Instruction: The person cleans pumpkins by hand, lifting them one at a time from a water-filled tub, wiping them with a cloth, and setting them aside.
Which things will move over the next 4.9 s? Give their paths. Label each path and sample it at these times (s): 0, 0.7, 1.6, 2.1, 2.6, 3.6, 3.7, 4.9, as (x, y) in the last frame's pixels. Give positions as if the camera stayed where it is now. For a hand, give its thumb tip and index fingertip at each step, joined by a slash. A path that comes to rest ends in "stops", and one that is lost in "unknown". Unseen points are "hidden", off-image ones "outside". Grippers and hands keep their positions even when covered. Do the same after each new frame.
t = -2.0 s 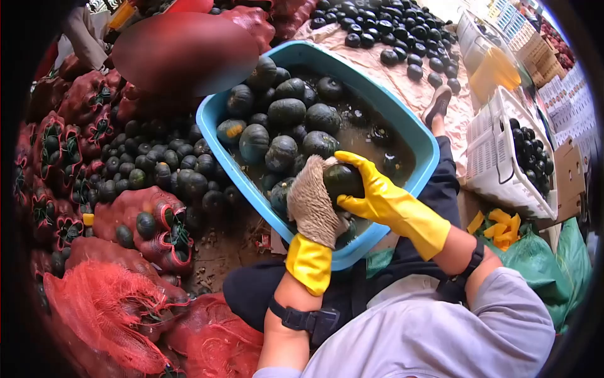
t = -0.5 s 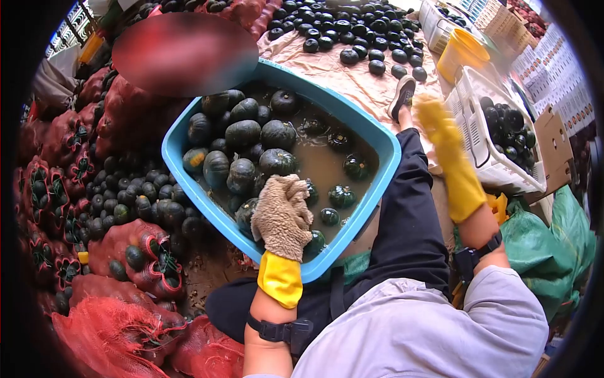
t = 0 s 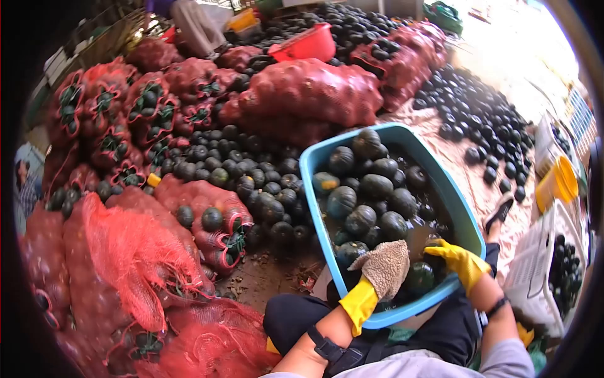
beige fuzzy cloth: (384, 267) (384, 272) (370, 267) (372, 273) (373, 270) (379, 267) stops
dark green pumpkin: (433, 255) (414, 248) (404, 274) (404, 262) (399, 245) hidden hidden hidden
dark green pumpkin: hidden hidden hidden hidden hidden hidden (413, 273) (406, 254)
left hand: (398, 268)/(397, 260) (404, 259)/(405, 235) (403, 281)/(406, 253) (405, 265)/(400, 247) (403, 253)/(396, 239) (400, 264)/(398, 260) (397, 267)/(394, 263) (404, 268)/(402, 234)
right hand: (429, 253)/(427, 246) (408, 248)/(424, 228) (399, 282)/(403, 252) (410, 255)/(406, 245) (399, 241)/(409, 221) (435, 268)/(437, 247) (422, 277)/(424, 264) (415, 245)/(413, 230)

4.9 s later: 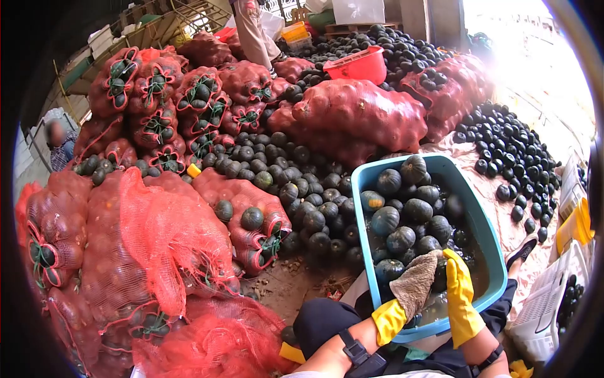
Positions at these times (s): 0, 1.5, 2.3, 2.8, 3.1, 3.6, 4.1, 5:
dark green pumpkin: (440, 274) (431, 271) (448, 288) (574, 279) hidden hidden hidden hidden
left hand: (436, 287)/(441, 254) (439, 277)/(440, 261) (435, 273)/(430, 270) (435, 296)/(431, 288) (432, 292)/(432, 281) (440, 269)/(444, 252) (445, 284)/(443, 262) (435, 291)/(438, 274)
right hand: (448, 267)/(448, 253) (436, 267)/(443, 254) (465, 276)/(439, 274) (563, 270)/(559, 258) (460, 273)/(462, 253) (432, 287)/(442, 264) (444, 264)/(463, 248) (435, 279)/(437, 264)

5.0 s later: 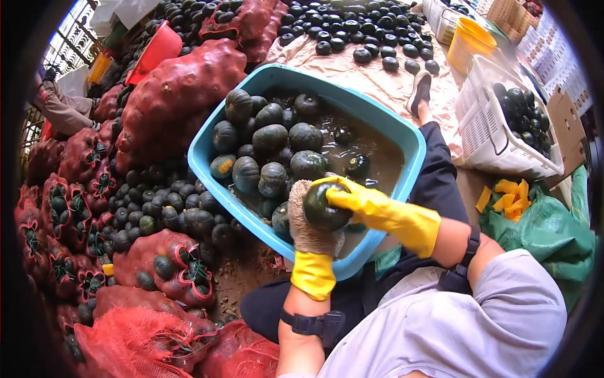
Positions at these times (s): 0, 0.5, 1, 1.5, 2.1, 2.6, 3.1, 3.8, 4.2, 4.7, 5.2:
beige fuzzy cloth: (310, 223) (312, 220) (315, 218) (313, 216) (330, 211) (326, 209) (324, 217) (331, 221) (320, 217) (312, 218) (317, 213)
dark green pumpkin: (327, 205) (322, 190) (324, 186) (369, 185) hidden hidden hidden hidden hidden hidden hidden
dark green pumpkin: hidden hidden hidden hidden (377, 176) (355, 174) (336, 184) (339, 182) (333, 189) (332, 193) (434, 130)
left hand: (342, 205)/(330, 186) (326, 186)/(317, 177) (326, 185)/(311, 173) (309, 185)/(321, 185) (349, 206)/(342, 191) (350, 188)/(345, 179) (346, 191)/(338, 176) (341, 179)/(336, 168) (337, 195)/(322, 179) (340, 201)/(321, 178) (317, 182)/(320, 182)
right hand: (323, 203)/(318, 181) (318, 194)/(322, 167) (320, 187)/(329, 154) (387, 149)/(350, 179) (378, 147)/(373, 135) (344, 180)/(340, 173) (324, 192)/(329, 166) (326, 190)/(325, 161) (333, 197)/(331, 171) (329, 209)/(324, 173) (449, 125)/(434, 120)

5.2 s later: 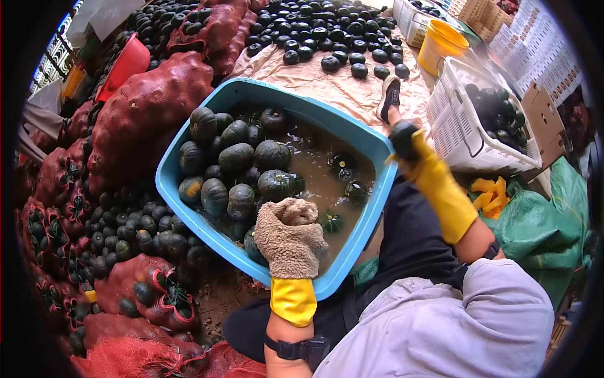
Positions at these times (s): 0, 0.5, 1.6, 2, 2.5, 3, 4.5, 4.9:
dark green pumpkin: hidden hidden hidden (299, 208) (304, 222) (359, 170) hidden hidden
dark green pumpkin: hidden hidden hidden hidden hidden hidden (300, 210) (299, 228)
left hand: (286, 205)/(289, 204) (290, 197)/(293, 205) (321, 216)/(311, 199) (319, 211)/(297, 196) (302, 213)/(287, 201) (283, 209)/(291, 216) (320, 201)/(319, 187) (310, 219)/(304, 202)
right hand: (422, 135)/(406, 129) (332, 182)/(328, 164) (304, 218)/(298, 196) (301, 218)/(295, 185) (311, 237)/(298, 191) (374, 169)/(367, 154) (290, 211)/(288, 188) (294, 218)/(286, 206)

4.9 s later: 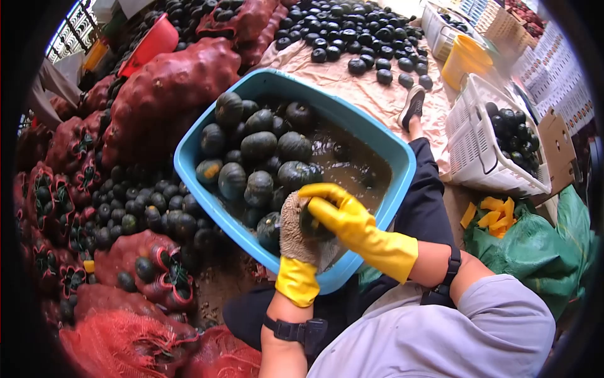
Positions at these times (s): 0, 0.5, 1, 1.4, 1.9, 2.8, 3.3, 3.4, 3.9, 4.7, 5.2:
beige fuzzy cloth: (297, 232) (296, 234) (303, 228) (310, 223) (307, 223) (310, 222) (324, 234) (324, 230) (303, 228) (301, 235) (308, 225)
dark green pumpkin: (316, 219) (316, 208) (321, 210) (391, 162) (463, 108) hidden hidden hidden hidden hidden hidden
dark green pumpkin: hidden hidden hidden hidden hidden (328, 212) (325, 207) (332, 208) (319, 203) (314, 208) hidden
left hand: (327, 212)/(323, 195) (317, 208)/(309, 196) (310, 203)/(313, 195) (297, 192)/(319, 193) (295, 192)/(320, 189) (321, 187)/(334, 185) (327, 191)/(339, 180) (325, 191)/(338, 180) (335, 210)/(318, 185) (300, 200)/(302, 192) (320, 198)/(318, 193)
right hand: (313, 208)/(306, 196) (317, 208)/(314, 189) (314, 224)/(316, 192) (345, 226)/(338, 209) (459, 109)/(440, 105) (318, 215)/(317, 195) (317, 206)/(315, 183) (317, 209)/(307, 193) (319, 215)/(310, 184) (311, 213)/(315, 189) (456, 118)/(446, 109)

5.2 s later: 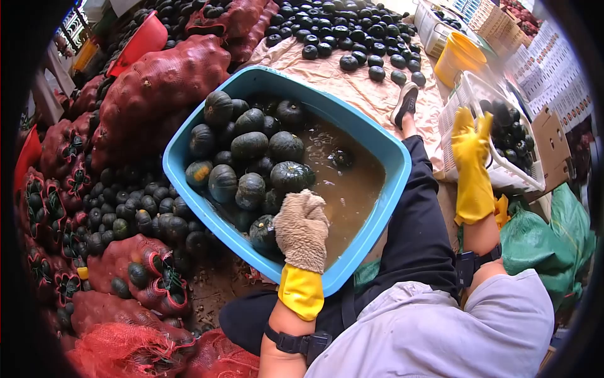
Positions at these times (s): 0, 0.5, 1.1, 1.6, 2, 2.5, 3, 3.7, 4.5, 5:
beige fuzzy cloth: (302, 229) (307, 227) (303, 232) (297, 226) (290, 230) (286, 234) (297, 232) (299, 233) (315, 232) (311, 229)
dark green pumpkin: (341, 158) (339, 176) (335, 202) (333, 211) (330, 219) (313, 211) (308, 196) (384, 178) hidden hidden
dark green pumpkin: (290, 177) (290, 177) (290, 177) (290, 177) (290, 177) (290, 177) (290, 177) (290, 177) (310, 177) (327, 196)
left hand: (313, 201)/(312, 195) (320, 206)/(312, 192) (331, 211)/(316, 189) (321, 211)/(308, 194) (314, 212)/(306, 194) (304, 208)/(298, 198) (312, 199)/(306, 187) (317, 212)/(317, 208) (332, 219)/(327, 207) (328, 211)/(321, 201)
right hand: (453, 117)/(442, 108) (329, 198)/(329, 177) (320, 215)/(319, 195) (320, 210)/(308, 201) (319, 234)/(311, 207) (311, 225)/(311, 191) (307, 198)/(313, 173) (410, 154)/(371, 165) (305, 170)/(295, 160) (321, 202)/(316, 191)

